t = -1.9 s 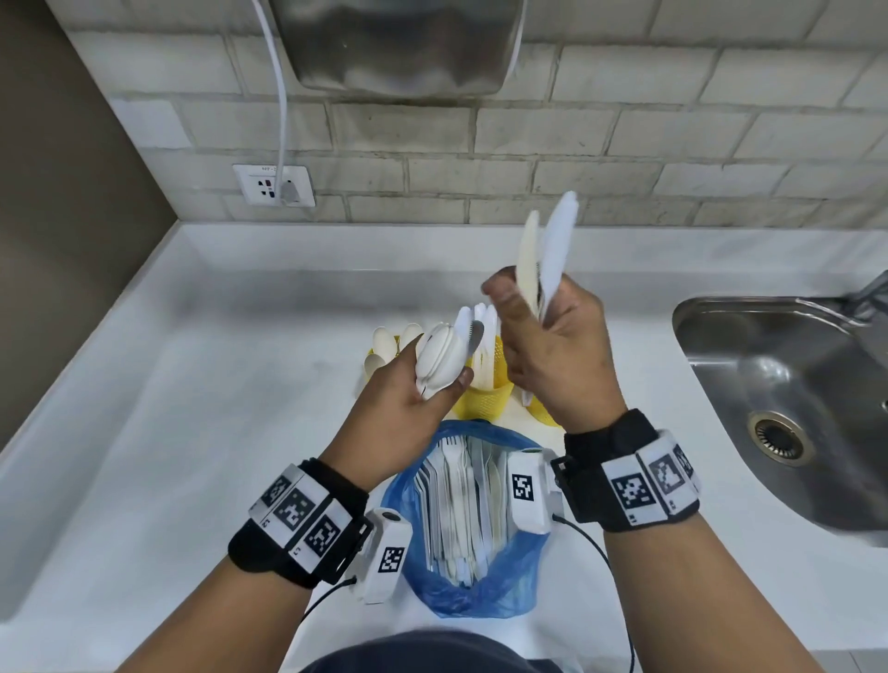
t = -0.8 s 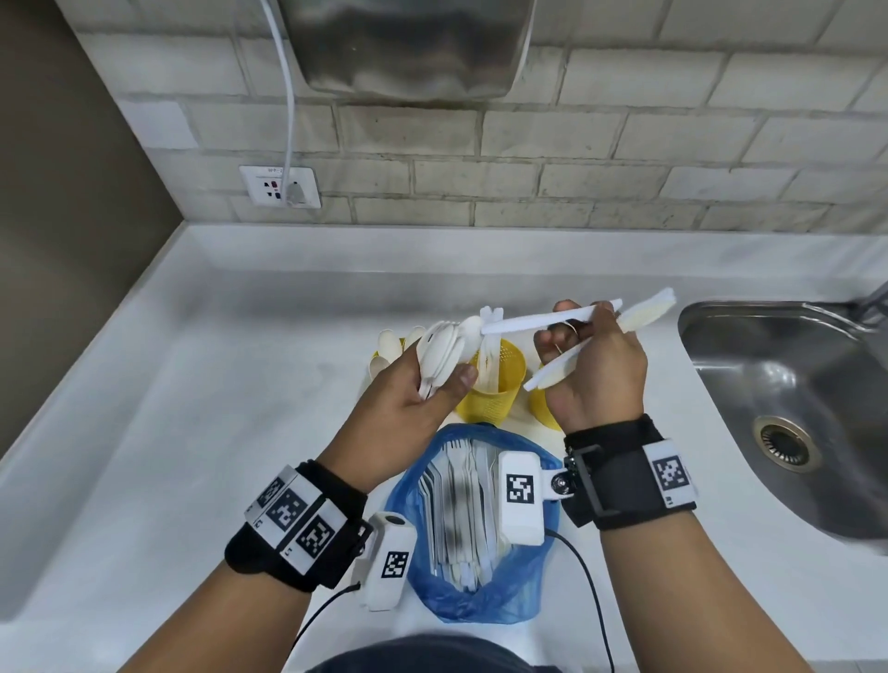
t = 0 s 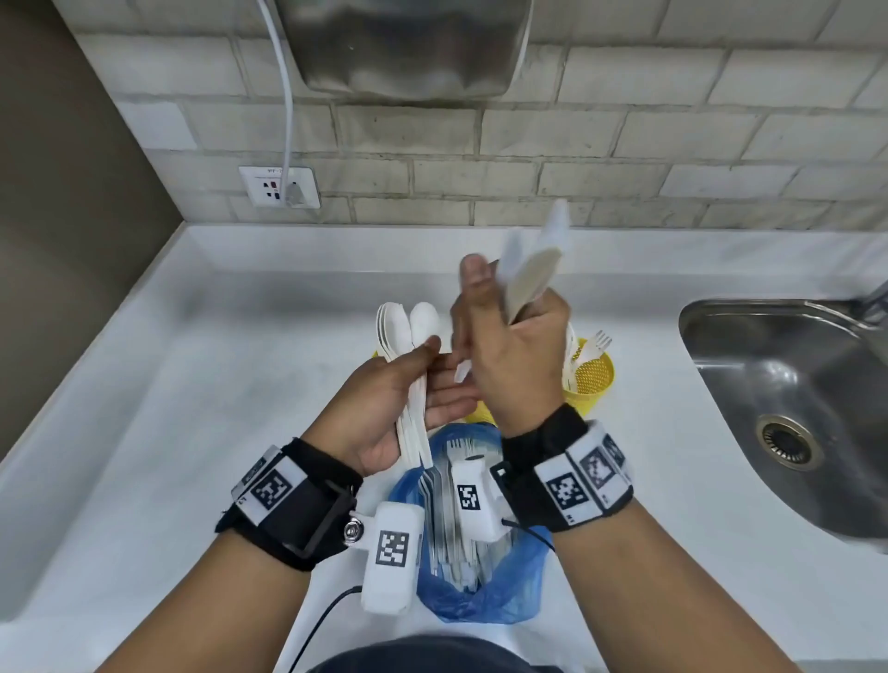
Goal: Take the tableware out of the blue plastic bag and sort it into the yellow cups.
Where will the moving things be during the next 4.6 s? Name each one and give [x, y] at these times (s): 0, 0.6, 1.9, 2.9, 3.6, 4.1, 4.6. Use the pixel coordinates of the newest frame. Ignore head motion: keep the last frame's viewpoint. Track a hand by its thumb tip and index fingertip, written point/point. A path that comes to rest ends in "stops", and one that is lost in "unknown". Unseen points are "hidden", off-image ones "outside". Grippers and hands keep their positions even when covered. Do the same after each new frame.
small bunch of white and cream plastic knives: [520, 287] [534, 295] [502, 325] hidden hidden hidden [484, 346]
white plastic fork: hidden hidden hidden hidden hidden [444, 331] [529, 338]
left hand: [439, 339]/[467, 363] [422, 334]/[452, 347] [429, 360]/[433, 378] [440, 366]/[439, 382] [464, 390]/[450, 354] [460, 391]/[453, 363] [445, 361]/[438, 382]
right hand: [473, 257]/[472, 335] [511, 272]/[485, 322] [484, 309]/[498, 346] [439, 338]/[421, 320] [461, 329]/[440, 330] [459, 316]/[447, 322] [552, 272]/[540, 280]

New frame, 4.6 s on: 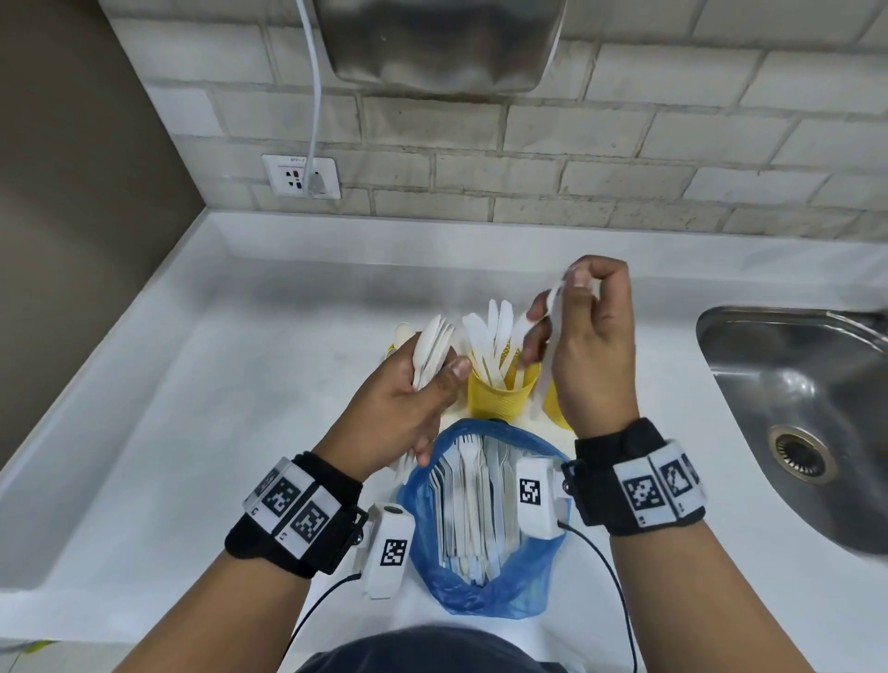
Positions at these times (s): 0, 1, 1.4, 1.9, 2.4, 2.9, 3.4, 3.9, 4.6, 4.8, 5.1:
bunch of white plastic spoons: [431, 355] [447, 377] [469, 344] [455, 340] [410, 305] [431, 329] [432, 346] [432, 346] hidden hidden hidden
white plastic fork: [551, 337] [484, 343] [508, 308] [550, 326] [588, 342] [649, 339] [613, 351] hidden hidden hidden hidden
left hand: [466, 356]/[457, 376] [498, 405]/[470, 440] [475, 376]/[453, 368] [471, 370]/[463, 357] [436, 314]/[415, 317] [448, 355]/[428, 298] [441, 329]/[430, 291] [425, 396]/[424, 390] [428, 402]/[424, 400] [467, 469]/[442, 485] [489, 485]/[443, 469]
right hand: [577, 271]/[564, 279] [454, 357]/[454, 345] [476, 312]/[473, 303] [457, 325]/[442, 300] [604, 286]/[569, 290] [679, 307]/[665, 284] [622, 351]/[614, 324] [590, 406]/[587, 391] [582, 403]/[581, 388] [510, 461]/[506, 472] [516, 500]/[507, 506]

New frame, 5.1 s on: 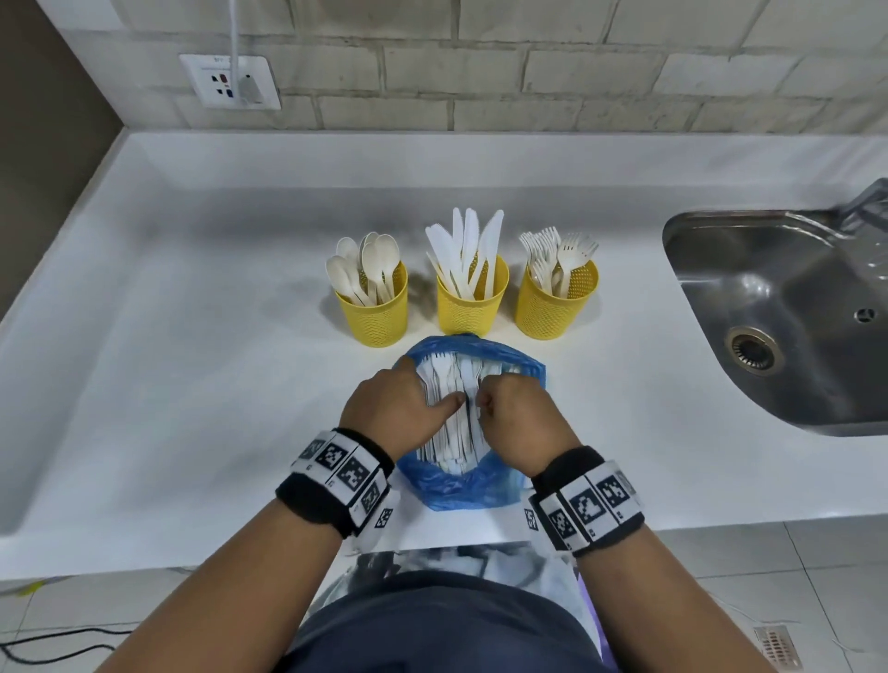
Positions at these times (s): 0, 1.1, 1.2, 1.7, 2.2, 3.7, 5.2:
left hand: [463, 394]/[417, 385] [453, 404]/[422, 404] [446, 403]/[418, 408] [448, 388]/[426, 394] [449, 400]/[429, 400] [500, 436]/[455, 404] [437, 415]/[443, 404]
right hand: [490, 406]/[483, 413] [475, 400]/[488, 396] [476, 403]/[487, 404] [462, 396]/[484, 393] [470, 398]/[490, 402] [474, 408]/[493, 421] [449, 411]/[463, 402]

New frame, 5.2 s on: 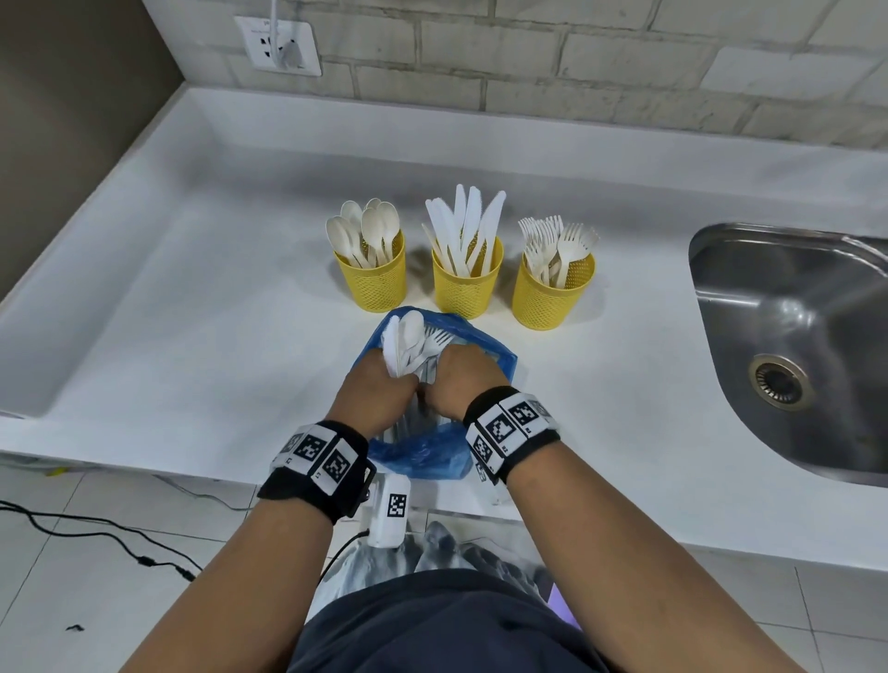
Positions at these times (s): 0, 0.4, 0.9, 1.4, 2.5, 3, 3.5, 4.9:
large bundle of mixed plastic cutlery: [409, 355] [408, 348] [416, 357] [430, 362] [453, 337] [465, 259] [493, 276] [454, 237]
left hand: [408, 381]/[418, 373] [418, 368]/[411, 353] [429, 377]/[420, 360] [451, 400]/[435, 366] [474, 365]/[464, 327] [502, 293]/[489, 256] [540, 312]/[515, 265] [486, 270]/[479, 273]
right hand: [425, 381]/[442, 376] [437, 381]/[456, 394] [453, 378]/[465, 392] [447, 375]/[450, 404] [477, 282]/[452, 265] [486, 298]/[455, 294] [497, 298]/[468, 281] [550, 265]/[543, 227]

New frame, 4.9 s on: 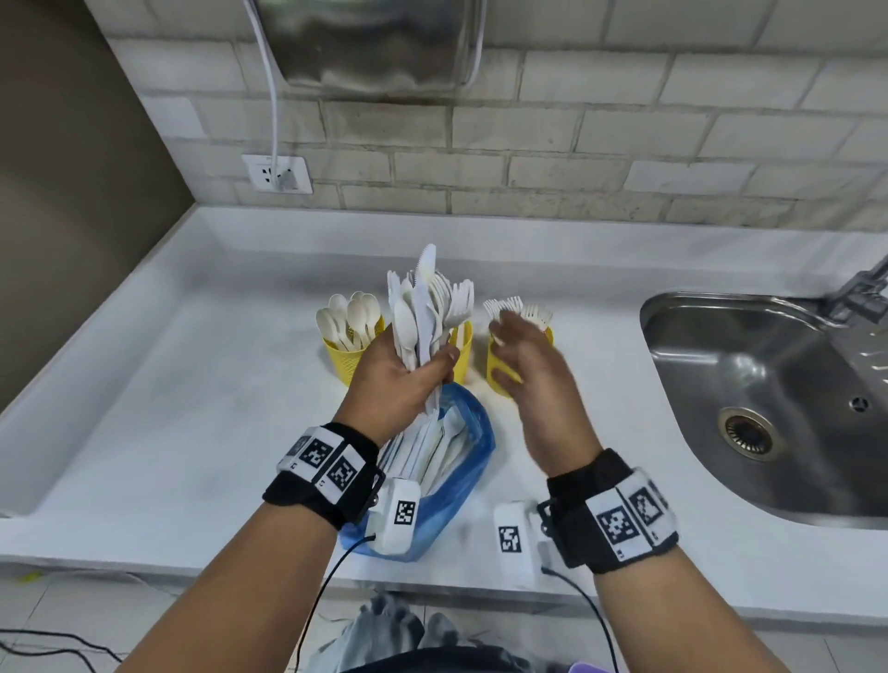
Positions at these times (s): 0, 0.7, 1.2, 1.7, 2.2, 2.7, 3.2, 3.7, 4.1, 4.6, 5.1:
large bundle of mixed plastic cutlery: [423, 322] [386, 314] [349, 318] [337, 313] [328, 314] [350, 317] [349, 314] [341, 317] [347, 317] [360, 321] [356, 323]
bunch of white plastic knives: hidden hidden hidden hidden hidden hidden [379, 279] [383, 278] [392, 264] [441, 211] [379, 271]
left hand: [451, 347]/[447, 350] [390, 336]/[393, 302] [354, 341]/[347, 323] [344, 339]/[337, 303] [360, 329]/[345, 306] [373, 334]/[360, 314] [374, 334]/[358, 311] [372, 340]/[354, 312] [365, 335]/[351, 312] [356, 342]/[343, 318] [348, 345]/[331, 312]
right hand: [503, 341]/[497, 309] [422, 310]/[400, 239] [396, 331]/[379, 257] [353, 323]/[362, 314] [348, 313]/[349, 297] [368, 291]/[366, 291] [372, 284]/[372, 288] [384, 271]/[383, 291] [377, 265]/[365, 273] [426, 220]/[418, 250] [359, 286]/[375, 315]

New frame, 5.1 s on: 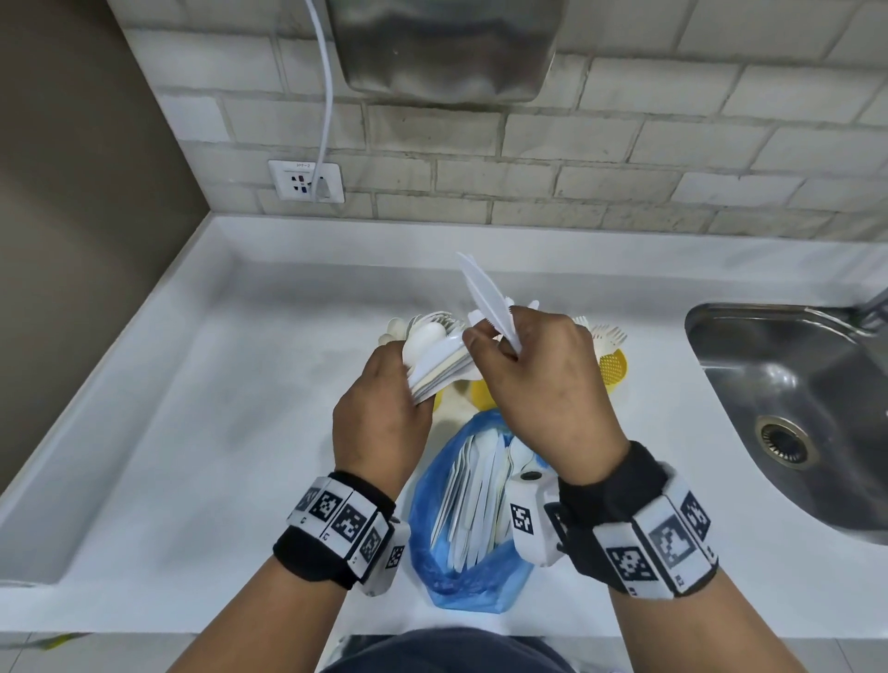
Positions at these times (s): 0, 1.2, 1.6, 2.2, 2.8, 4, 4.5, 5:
large bundle of mixed plastic cutlery: [436, 355] [474, 366] [503, 357] [523, 368] [533, 373] stops
bunch of white plastic knives: [494, 308] [577, 311] [600, 301] [767, 324] [626, 344] [664, 338] [715, 363] [729, 324]
left hand: [429, 381]/[406, 344] [467, 400]/[443, 362] [494, 393]/[481, 345] [507, 403]/[492, 373] [531, 410]/[509, 373] [532, 405]/[514, 373] stops
right hand: [473, 326]/[489, 357] [532, 317]/[540, 339] [557, 317]/[563, 352] [754, 305]/[730, 319] [597, 371]/[593, 354] [613, 348]/[615, 371] [692, 334]/[693, 340] [670, 323]/[655, 364]

